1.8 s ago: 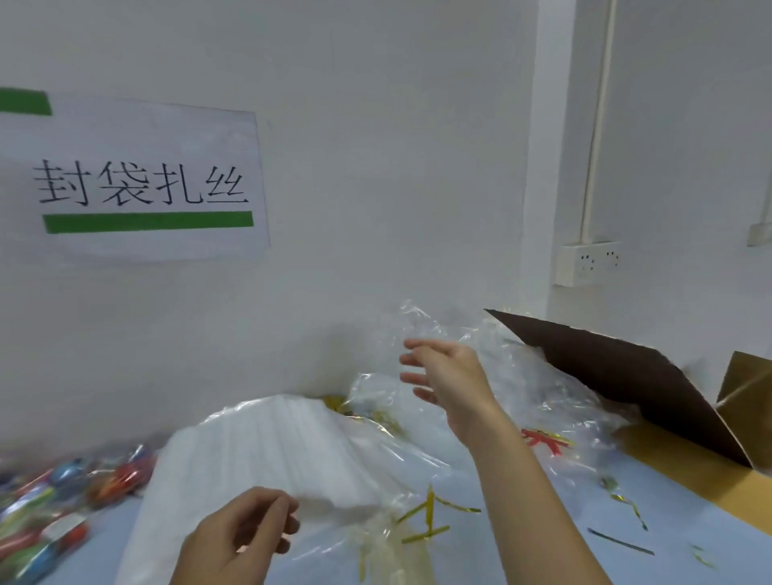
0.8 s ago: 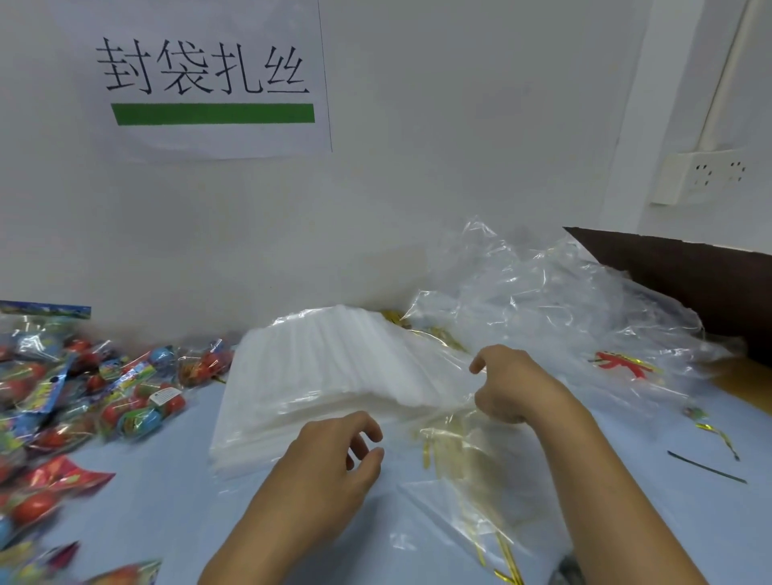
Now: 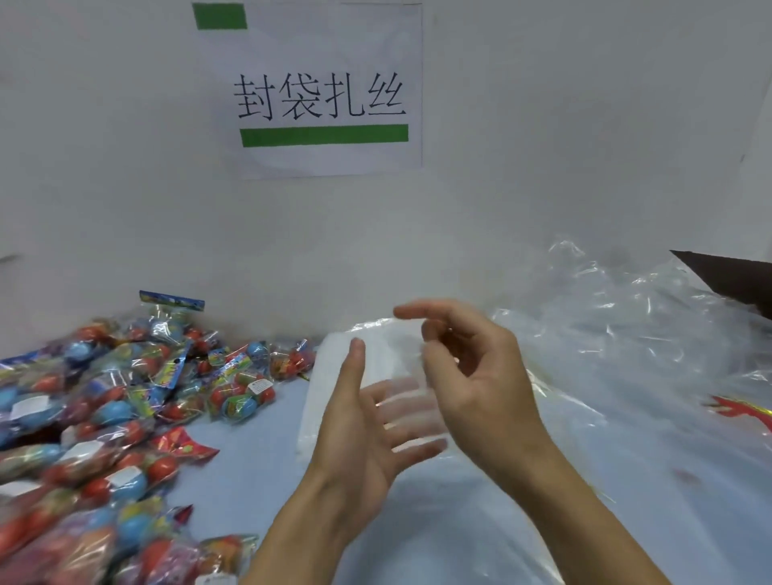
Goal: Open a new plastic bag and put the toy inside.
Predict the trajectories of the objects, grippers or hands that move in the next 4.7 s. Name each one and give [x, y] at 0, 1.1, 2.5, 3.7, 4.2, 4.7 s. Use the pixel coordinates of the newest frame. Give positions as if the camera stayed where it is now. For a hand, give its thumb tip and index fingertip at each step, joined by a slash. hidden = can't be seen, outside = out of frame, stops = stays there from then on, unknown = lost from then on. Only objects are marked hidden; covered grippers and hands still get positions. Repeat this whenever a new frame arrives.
clear plastic bag: [408, 392] [421, 347] [406, 402] [387, 423] [403, 413] [394, 422]
left hand: [367, 342]/[434, 379] [355, 424]/[448, 335] [330, 398]/[358, 356] [375, 400]/[349, 377] [372, 407]/[375, 387] [345, 404]/[350, 383]
right hand: [430, 345]/[390, 314] [458, 310]/[428, 327] [475, 355]/[468, 355] [413, 402]/[424, 396] [439, 393]/[438, 383] [446, 397]/[440, 380]

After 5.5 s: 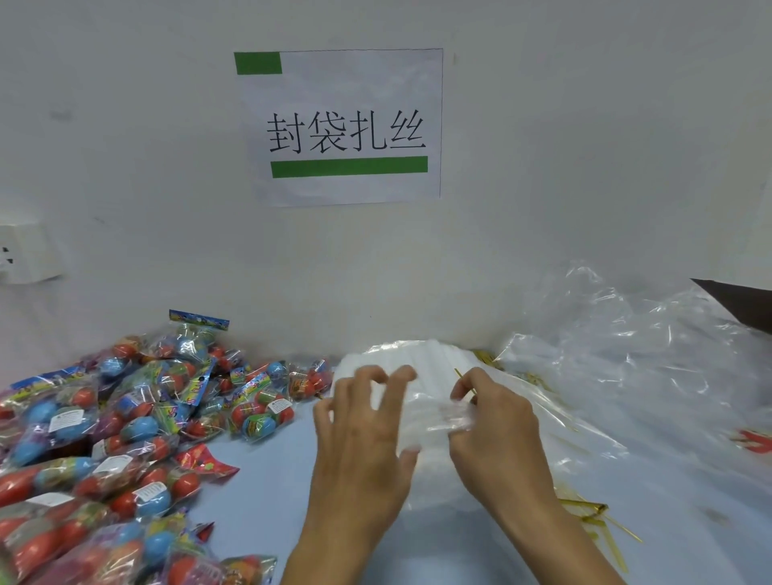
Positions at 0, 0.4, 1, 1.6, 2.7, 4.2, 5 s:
clear plastic bag: [428, 444] [418, 450] [415, 449] [408, 449] [418, 462] [436, 504] [428, 510]
toy egg pack with blue header: [259, 416] [259, 416] [259, 416] [259, 416] [259, 416] [259, 416] [360, 404]
left hand: [418, 456]/[415, 378] [365, 427]/[365, 376] [367, 423]/[368, 374] [338, 438]/[333, 398] [370, 442]/[381, 416] [389, 412]/[378, 401] [290, 357]/[298, 358]
right hand: [464, 420]/[449, 396] [472, 428]/[448, 386] [454, 414]/[442, 372] [469, 406]/[469, 392] [474, 440]/[454, 422] [455, 468]/[435, 429] [471, 387]/[456, 381]

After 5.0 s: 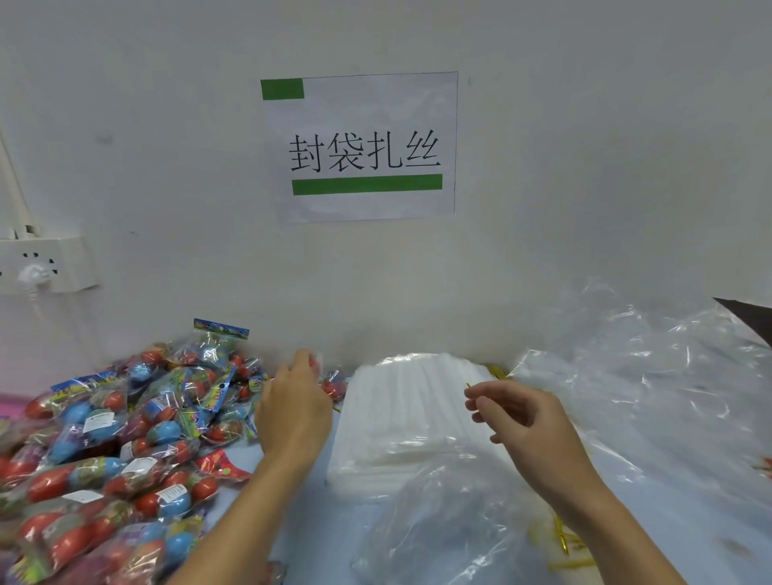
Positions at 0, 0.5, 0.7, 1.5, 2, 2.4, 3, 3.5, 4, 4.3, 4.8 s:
toy egg pack with blue header: [370, 415] [443, 410] [445, 413] [469, 409] [465, 407] [464, 413] [432, 430] [433, 425] [425, 429] [440, 419] [412, 425]
toy egg pack with red header: [181, 492] [181, 492] [181, 492] [283, 373] [450, 380] [453, 394] [423, 412] [432, 405] [422, 409] [438, 395] [419, 416]
left hand: [305, 367]/[313, 369] [404, 383]/[433, 380] [341, 399]/[353, 395] [290, 374]/[297, 384] [467, 407]/[480, 404] [441, 397]/[454, 369] [432, 380]/[420, 372] [421, 359]/[433, 368] [395, 356]/[406, 353] [446, 367]/[414, 347] [398, 355]/[411, 364]
right hand: [480, 403]/[465, 397] [461, 399]/[450, 410] [464, 407]/[457, 411] [475, 402]/[474, 409] [468, 423]/[453, 388] [455, 386]/[452, 382] [443, 388]/[432, 387] [446, 381]/[450, 380] [436, 386]/[429, 381] [472, 370]/[465, 372] [433, 408]/[440, 412]

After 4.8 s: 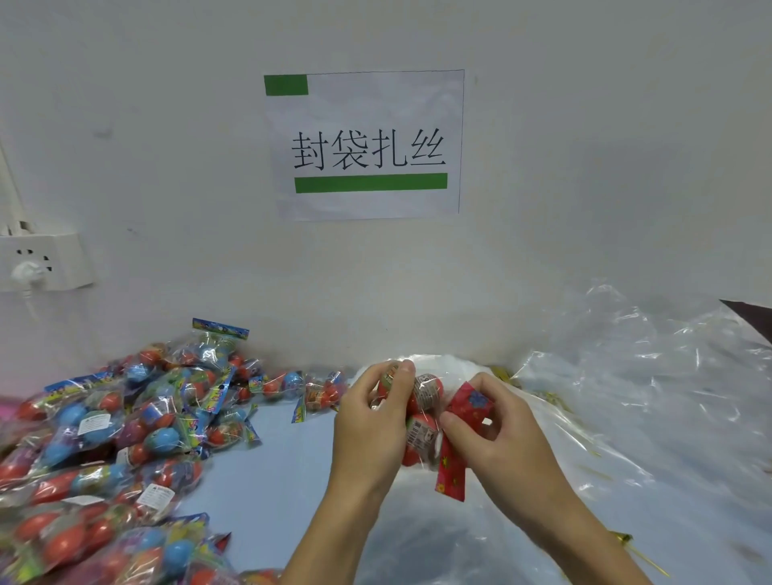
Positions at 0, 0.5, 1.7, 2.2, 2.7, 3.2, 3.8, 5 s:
clear plastic bag: [440, 537] [440, 537] [418, 461] [456, 408] [471, 371] [459, 363] [492, 381] [483, 417]
toy egg pack with blue header: [422, 428] [451, 423] [450, 437] [487, 401] [496, 393] [472, 389] [509, 377] [463, 383]
toy egg pack with red header: [432, 420] [451, 401] [450, 436] [487, 401] [496, 393] [470, 386] [506, 371] [480, 412]
left hand: [406, 356]/[419, 365] [429, 355]/[438, 343] [420, 420]/[417, 403] [433, 367]/[426, 359] [467, 380]/[463, 414] [440, 370]/[467, 379] [477, 395]/[487, 424] [461, 420]/[480, 435]
right hand: [442, 410]/[450, 415] [434, 375]/[423, 380] [415, 454]/[436, 413] [443, 402]/[486, 375] [456, 388]/[500, 364] [433, 404]/[458, 384] [488, 390]/[513, 394] [500, 372]/[457, 405]

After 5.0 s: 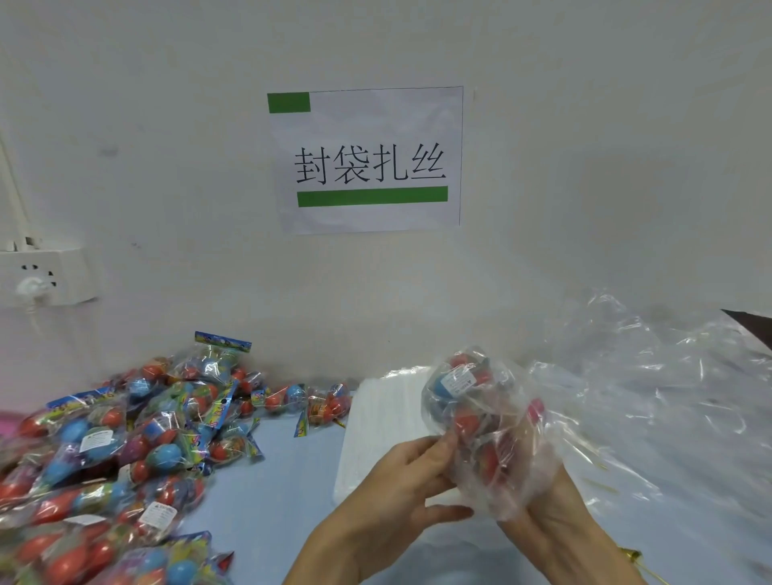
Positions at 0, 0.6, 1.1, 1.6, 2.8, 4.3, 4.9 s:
clear plastic bag: [489, 434] [482, 442] [495, 438] [499, 424] [510, 443] [469, 473] [421, 460]
toy egg pack with blue header: [468, 398] [500, 420] [495, 415] [489, 408] [506, 418] [445, 446] [354, 421]
toy egg pack with red header: [485, 428] [506, 424] [467, 456] [489, 408] [510, 419] [450, 451] [361, 419]
left hand: [466, 436]/[485, 449] [451, 401]/[458, 409] [465, 406]/[476, 420] [391, 367]/[401, 351] [484, 421]/[489, 414] [417, 403]/[441, 424] [321, 412]/[348, 427]
right hand: [505, 389]/[462, 420] [470, 407]/[485, 413] [443, 454]/[439, 455] [446, 425]/[466, 433] [467, 414]/[474, 421] [430, 433]/[432, 446] [450, 437]/[421, 408]

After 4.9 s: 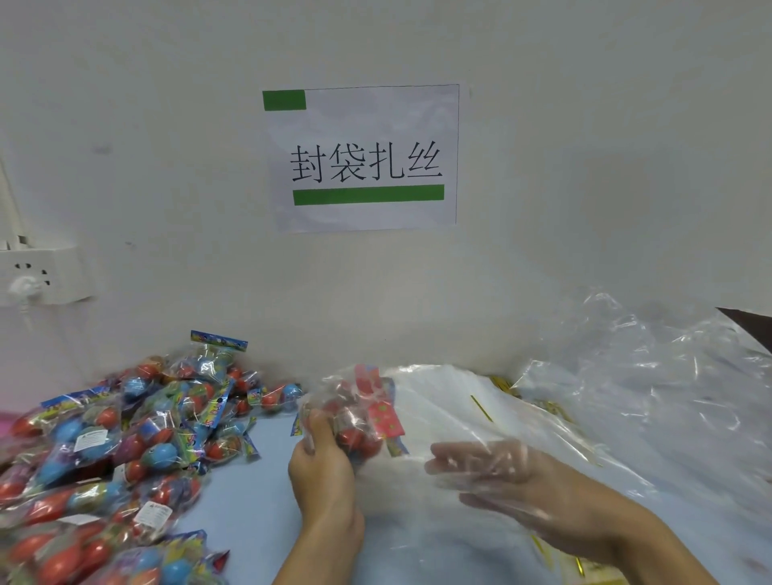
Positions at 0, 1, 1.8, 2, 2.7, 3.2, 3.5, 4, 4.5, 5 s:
clear plastic bag: [416, 458] [444, 423] [422, 422] [421, 407] [462, 504] [466, 500] [448, 451] [431, 440] [435, 433] [450, 472]
toy egg pack with blue header: [350, 420] [428, 468] [413, 458] [412, 452] [462, 511] [471, 513] [430, 504] [423, 483] [427, 476] [456, 530]
toy egg pack with red header: [357, 417] [423, 461] [399, 455] [395, 449] [438, 523] [453, 529] [424, 497] [414, 476] [416, 466] [446, 514]
left hand: [317, 411]/[344, 425] [401, 405]/[411, 416] [313, 402]/[328, 410] [302, 412]/[317, 419] [394, 396]/[406, 395] [403, 498]/[429, 500] [379, 424]/[387, 430] [368, 413]/[373, 419] [382, 410]/[388, 416] [412, 445]/[414, 462]
right hand: [445, 435]/[416, 406] [433, 478]/[431, 461] [476, 431]/[481, 424] [493, 422]/[497, 419] [512, 408]/[509, 400] [506, 403]/[499, 389] [568, 407]/[530, 401] [468, 442]/[461, 460] [491, 435]/[472, 434] [498, 447]/[472, 432]

